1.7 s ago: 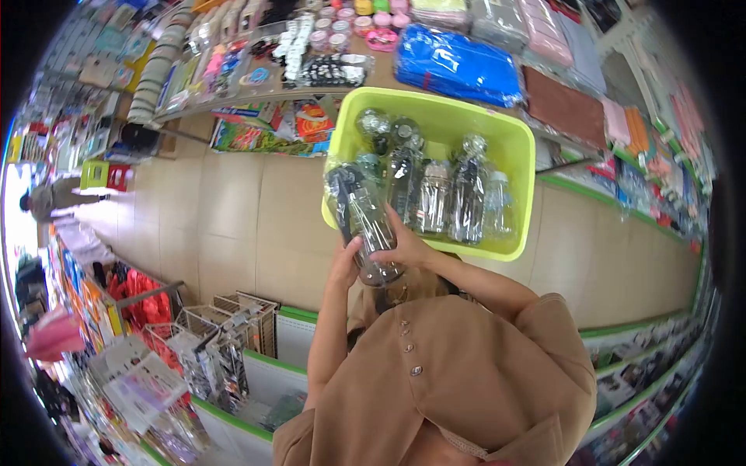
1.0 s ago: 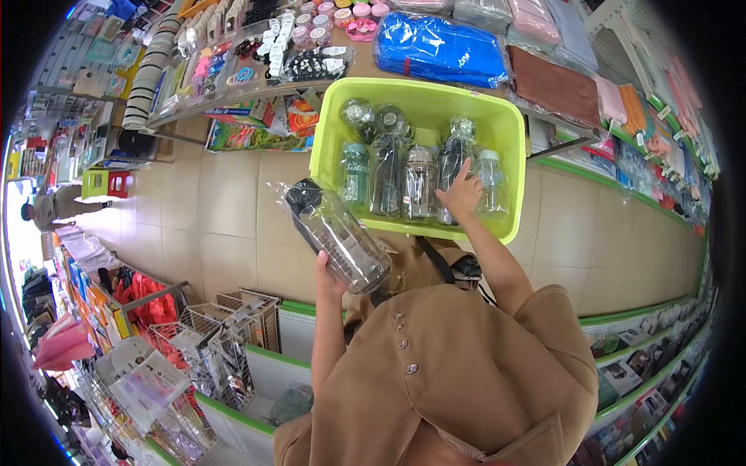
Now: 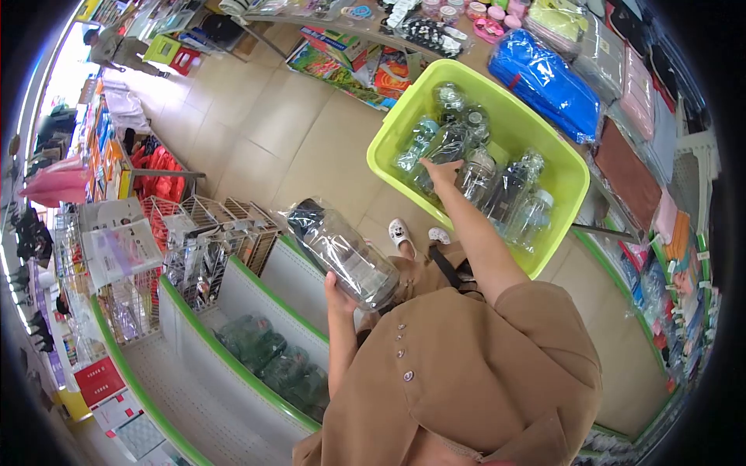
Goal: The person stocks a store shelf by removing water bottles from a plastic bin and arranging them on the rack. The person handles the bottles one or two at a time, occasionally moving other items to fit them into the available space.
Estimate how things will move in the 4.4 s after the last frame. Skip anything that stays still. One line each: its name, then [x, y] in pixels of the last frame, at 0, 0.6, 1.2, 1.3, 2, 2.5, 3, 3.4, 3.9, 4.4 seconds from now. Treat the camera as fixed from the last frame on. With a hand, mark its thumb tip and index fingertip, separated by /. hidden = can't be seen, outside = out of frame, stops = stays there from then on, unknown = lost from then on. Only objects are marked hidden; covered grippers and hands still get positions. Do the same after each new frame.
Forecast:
large clear bottle with black lid and strap: [343, 254] [363, 240] [343, 410] [342, 428] outside outside outside [310, 465] outside hidden
clear COOL bottle with black lid: [442, 155] [444, 176] [341, 353] [330, 364] outside hidden hidden hidden outside hidden
left hand: [329, 275]/[345, 251] [346, 267]/[368, 242] [353, 430]/[336, 399] [358, 447]/[336, 414] outside outside outside outside outside outside
right hand: [421, 161]/[463, 165] [474, 203]/[451, 168] [379, 363]/[349, 333] [368, 371]/[339, 342] outside outside outside [307, 451]/[295, 455] outside [292, 444]/[285, 452]

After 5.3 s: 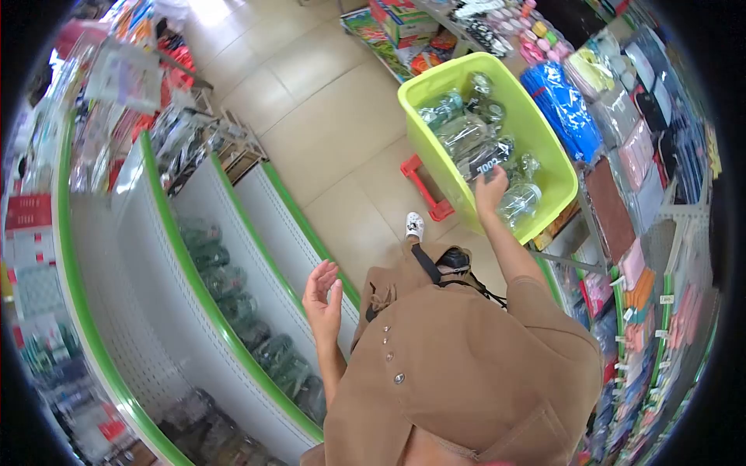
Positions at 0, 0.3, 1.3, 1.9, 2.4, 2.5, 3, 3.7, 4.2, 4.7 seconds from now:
clear bottle with pale blue lid: [520, 202] [524, 197] [521, 164] [446, 111] [436, 120] [446, 117] [432, 149] [278, 371] [290, 439] [303, 434]
smoky COOL bottle with black lid and strap: [486, 158] [484, 162] [484, 162] [484, 162] [485, 164] [488, 170] [489, 142] [276, 257] [195, 367] hidden
left hand: [338, 281]/[326, 263] [382, 224]/[373, 203] [494, 142]/[489, 134] [424, 92]/[434, 114] [415, 106]/[419, 118] [427, 102]/[429, 117] [398, 145]/[419, 148] [285, 384]/[274, 330] [304, 461]/[270, 426] [323, 446]/[298, 431]
right hand: [478, 176]/[490, 166] [495, 178]/[508, 175] [517, 165]/[544, 173] [487, 186]/[500, 197] [479, 157]/[508, 178] [488, 162]/[506, 179] [525, 152]/[488, 133] [295, 261]/[262, 242] [189, 387]/[152, 353] [184, 387]/[168, 389]

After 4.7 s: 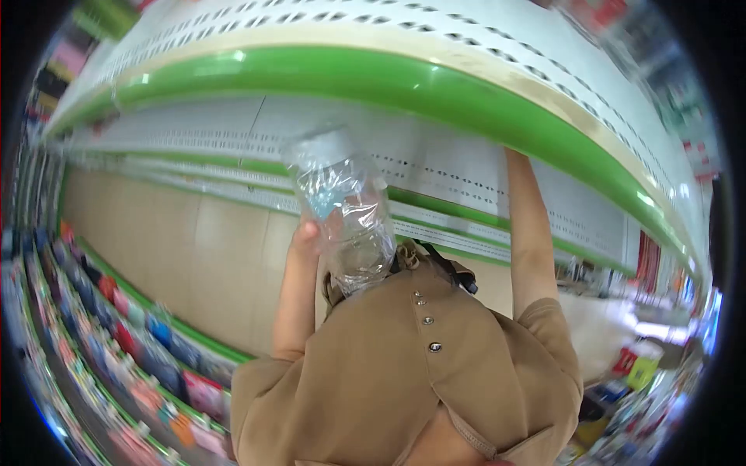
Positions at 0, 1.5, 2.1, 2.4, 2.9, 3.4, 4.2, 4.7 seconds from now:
short clear bottle with beige lid: [402, 428] [402, 428] [402, 428] [402, 428] [402, 428] [405, 425] [413, 444] [437, 447]
left hand: [312, 231]/[341, 179] [435, 262]/[438, 254] outside outside outside [477, 463]/outside [422, 439]/[423, 429] [447, 454]/[437, 443]
right hand: [492, 95]/[508, 76] [517, 107]/[543, 87] [537, 134]/[576, 130] [516, 269]/[547, 273] [435, 401]/[440, 413] [415, 425]/[386, 425] [403, 457]/[397, 457] [373, 416]/[343, 418]

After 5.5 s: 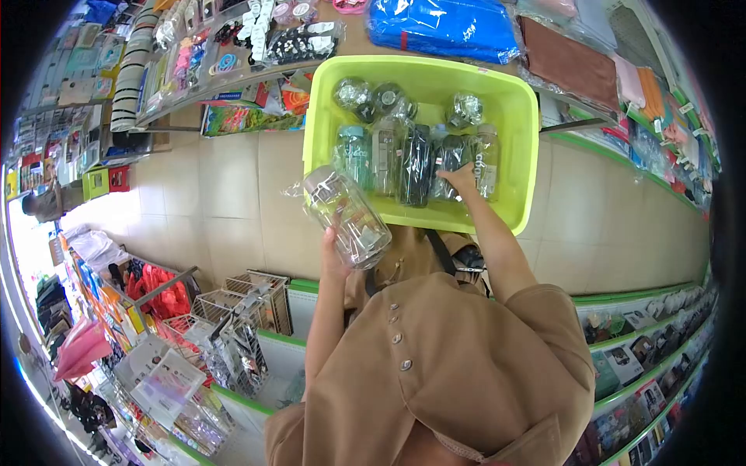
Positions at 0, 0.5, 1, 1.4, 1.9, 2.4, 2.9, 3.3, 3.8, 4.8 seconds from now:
short clear bottle with beige lid: [346, 217] [347, 268] [338, 404] [393, 464] outside outside outside outside hidden hidden
gray-blue translucent bottle: [452, 165] [422, 193] [349, 286] [337, 432] [340, 465] hidden hidden hidden hidden hidden
left hand: [327, 229]/[343, 204] [336, 284]/[349, 242] [356, 397]/[349, 361] [411, 453]/[391, 429] [443, 463]/[427, 454] outside/[415, 463] outside [313, 455]/[319, 461] [323, 451]/[329, 462] [346, 428]/[336, 427]
right hand: [440, 175]/[468, 167] [459, 205]/[426, 177] [351, 263]/[339, 276] [344, 435]/[321, 417] outside [345, 465]/outside outside [318, 456]/[294, 462] [319, 448]/[307, 462] [297, 376]/[284, 373]

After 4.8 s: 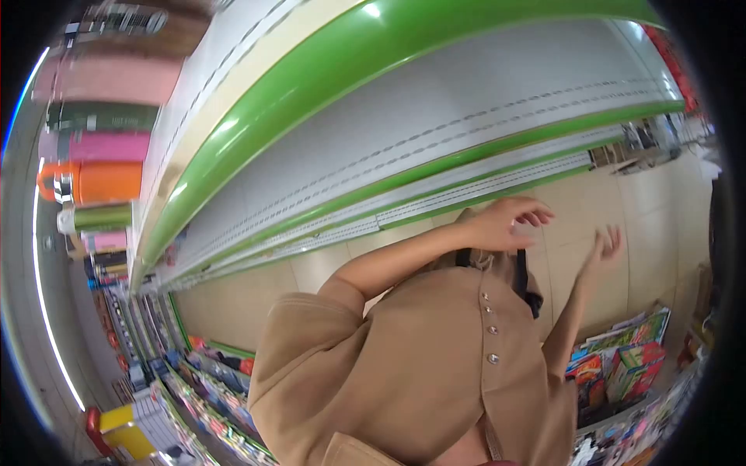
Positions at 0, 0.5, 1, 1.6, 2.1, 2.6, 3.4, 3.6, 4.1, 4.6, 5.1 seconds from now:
tall tan COOL bottle with beige lid: hidden hidden [455, 400] [456, 396] [491, 426] [536, 409] [545, 404] [538, 397] [584, 291] [450, 157] [407, 235]
black READY bottle: hidden hidden [501, 387] [501, 387] [500, 387] [499, 388] [498, 428] [515, 413] [601, 318] [578, 93] [444, 105]
left hand: [534, 235]/[548, 209] [508, 336]/[530, 330] [518, 387]/[529, 388] [511, 411]/[518, 413] [495, 427]/[504, 418] [542, 413]/[538, 403] [545, 404]/[542, 398] [534, 400]/[546, 382] [564, 305]/[587, 266] [436, 196]/[448, 140] [425, 278]/[392, 232]
right hand: [602, 234]/[616, 226] [527, 387]/[533, 395] [464, 392]/[446, 398] [463, 391]/[438, 398] [482, 429]/[480, 419] [500, 389]/[482, 388] [487, 432]/[498, 423] [497, 420]/[514, 408] [581, 342]/[599, 315] [585, 116]/[581, 81] [464, 105]/[447, 87]

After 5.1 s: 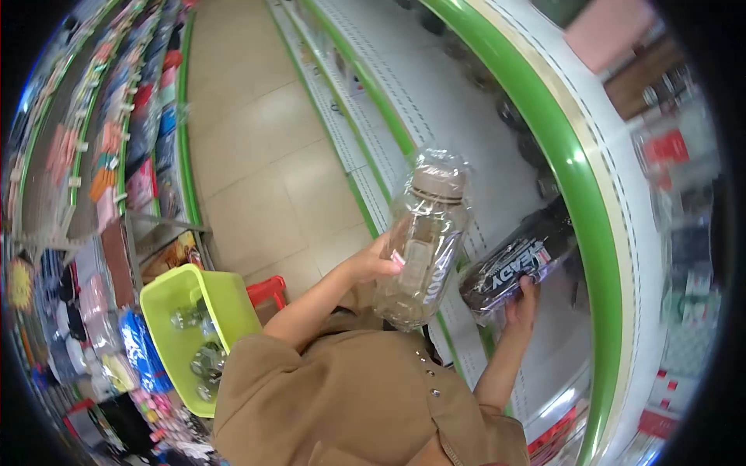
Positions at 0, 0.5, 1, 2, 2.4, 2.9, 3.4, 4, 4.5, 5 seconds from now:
tall tan COOL bottle with beige lid: [422, 241] [291, 128] [247, 61] outside outside outside outside outside outside outside
black READY bottle: [519, 262] [388, 84] outside outside outside outside outside outside stops
left hand: [398, 269]/[410, 220] [263, 151]/[292, 122] [231, 75]/[249, 59] outside outside outside outside outside outside outside
right hand: [520, 278]/[525, 260] [403, 104]/[411, 95] outside outside outside outside outside outside [367, 3]/[389, 0] outside

